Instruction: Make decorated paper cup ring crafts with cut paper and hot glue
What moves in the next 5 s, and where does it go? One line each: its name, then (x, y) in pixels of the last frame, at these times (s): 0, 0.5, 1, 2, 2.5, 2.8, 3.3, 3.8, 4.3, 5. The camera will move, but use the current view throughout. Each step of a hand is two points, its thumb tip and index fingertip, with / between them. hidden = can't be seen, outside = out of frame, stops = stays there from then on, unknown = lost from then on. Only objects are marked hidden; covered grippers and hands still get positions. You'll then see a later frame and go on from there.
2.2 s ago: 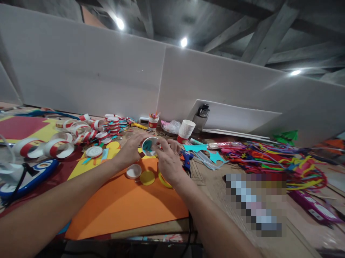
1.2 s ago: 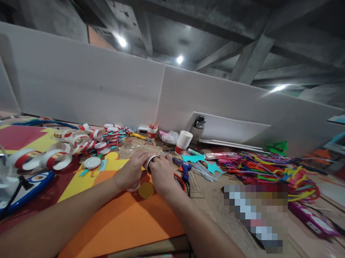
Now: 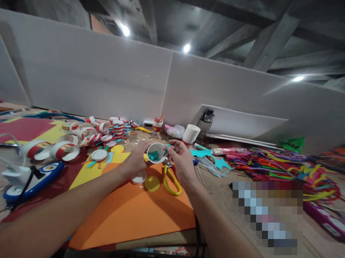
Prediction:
red and white paper cup of teal strips: (156, 153) (152, 149) (148, 146) (156, 154) (156, 155) (154, 151) (151, 133) (155, 136) (159, 139) (159, 139)
small teal paper strip: (169, 146) (167, 147) (149, 181) (152, 182) stops
small teal paper strip: hidden hidden hidden hidden hidden (155, 159) (179, 142) (169, 147) (161, 153) (157, 157)
left hand: (157, 159)/(158, 145) (152, 153)/(152, 139) (148, 150)/(147, 136) (153, 159)/(160, 148) (151, 157)/(159, 147) (151, 154)/(154, 143) (156, 140)/(151, 130) unknown
right hand: (167, 146)/(170, 142) (166, 149)/(167, 144) (152, 180)/(150, 179) unknown

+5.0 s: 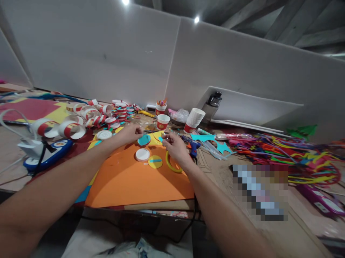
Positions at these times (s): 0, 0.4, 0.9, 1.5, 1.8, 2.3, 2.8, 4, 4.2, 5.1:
yellow paper circle: (155, 162) (155, 162) (155, 164) (156, 152) (152, 137) (154, 137) (158, 139) (155, 137) (158, 138) (150, 135)
small teal paper strip: (161, 139) (161, 142) (159, 146) (158, 150) (158, 151) (164, 135) (162, 137) (165, 138) (167, 136) (158, 152)
left hand: (142, 136)/(141, 137) (149, 139)/(148, 140) (149, 159)/(151, 157) (153, 153)/(151, 151) (151, 140)/(148, 137) (154, 138)/(150, 135) (161, 140)/(157, 137) (159, 136)/(156, 135) (162, 139)/(159, 138) (153, 133)/(152, 133)
right hand: (163, 141)/(161, 138) (168, 143)/(160, 144) (155, 162)/(154, 157) (160, 152)/(161, 151) (159, 153)/(161, 153) (166, 140)/(166, 137) (165, 140)/(165, 141) (165, 140)/(168, 140) (163, 140)/(168, 141) (166, 143)/(166, 142)

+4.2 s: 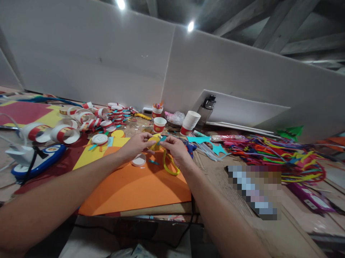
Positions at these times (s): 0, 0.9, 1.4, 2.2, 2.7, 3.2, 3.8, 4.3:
yellow paper circle: (155, 141) (147, 138) (148, 137) (150, 130) (153, 132) (153, 132) (153, 131) (152, 129)
small teal paper strip: (163, 139) (155, 154) stops
blue hot glue gun: (191, 149) (191, 149) (189, 145) (179, 129) (173, 132) stops
left hand: (159, 142)/(156, 140) (150, 136)/(148, 136) (152, 136)/(149, 135) (152, 130)/(151, 129) (155, 132)/(154, 132) (157, 131)/(154, 132) (154, 131)/(155, 130) (154, 130)/(154, 128)
right hand: (159, 143)/(164, 144) (162, 146)/(163, 144) (186, 151)/(188, 150) (174, 139)/(173, 135) (168, 139)/(168, 132) (168, 141)/(167, 134) (167, 140)/(167, 132) (166, 140)/(165, 132)

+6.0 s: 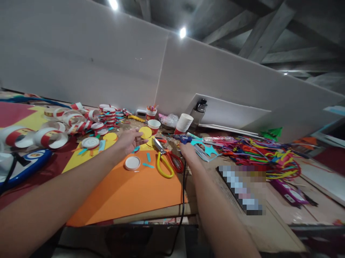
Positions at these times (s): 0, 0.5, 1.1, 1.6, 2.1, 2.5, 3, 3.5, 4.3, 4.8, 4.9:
yellow paper circle: (145, 133) (141, 132) (141, 133) (147, 139) (151, 140) stops
small teal paper strip: (149, 157) (149, 157) (156, 145) (162, 134) (157, 137) stops
blue hot glue gun: hidden (173, 141) (183, 148) stops
left hand: (144, 134)/(142, 131) (140, 133)/(139, 129) (140, 134)/(141, 130) (148, 139)/(149, 136) (154, 143)/(154, 140) (155, 143)/(155, 141) (157, 142)/(153, 144) (156, 142)/(153, 144) (155, 141)/(152, 139) (153, 144)/(153, 139) (153, 144)/(154, 139)

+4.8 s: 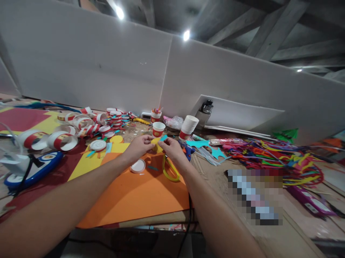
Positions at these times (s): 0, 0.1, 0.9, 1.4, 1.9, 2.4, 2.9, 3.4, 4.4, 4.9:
left hand: (158, 146)/(158, 141) (158, 147)/(159, 141) (155, 145)/(159, 138) (159, 142)/(155, 143) (158, 143)/(155, 144) (160, 145)/(155, 145) (155, 135)/(153, 146) (148, 128)/(152, 138) (158, 141)/(154, 137) (159, 143)/(155, 135)
right hand: (158, 142)/(159, 145) (158, 142)/(159, 145) (158, 141)/(159, 138) (156, 143)/(162, 140) (158, 142)/(161, 144) (157, 143)/(160, 144) (158, 143)/(160, 144) (159, 141)/(161, 141) (162, 137)/(165, 139) (161, 137)/(164, 141)

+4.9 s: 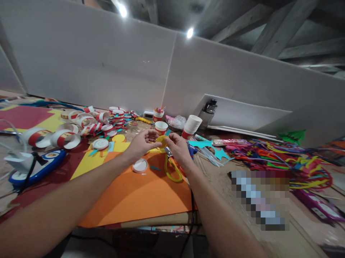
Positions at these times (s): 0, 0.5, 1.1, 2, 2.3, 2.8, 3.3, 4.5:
yellow paper circle: (162, 141) (169, 138) (167, 139) (166, 140) (166, 140) (166, 139) (165, 141) (157, 144)
small teal paper strip: (168, 133) (177, 131) (174, 130) (173, 131) (173, 131) (173, 131) (172, 133) (164, 135)
left hand: (162, 143)/(157, 135) (155, 130)/(162, 138) (158, 136)/(157, 138) (157, 139)/(155, 137) (160, 140)/(153, 145) (153, 142)/(150, 144) (137, 146)/(136, 148) (157, 139)/(156, 138)
right hand: (164, 138)/(166, 141) (172, 134)/(173, 136) (169, 135)/(171, 137) (168, 134)/(171, 137) (169, 134)/(172, 137) (168, 135)/(170, 136) (167, 137)/(170, 140) (161, 142)/(162, 143)

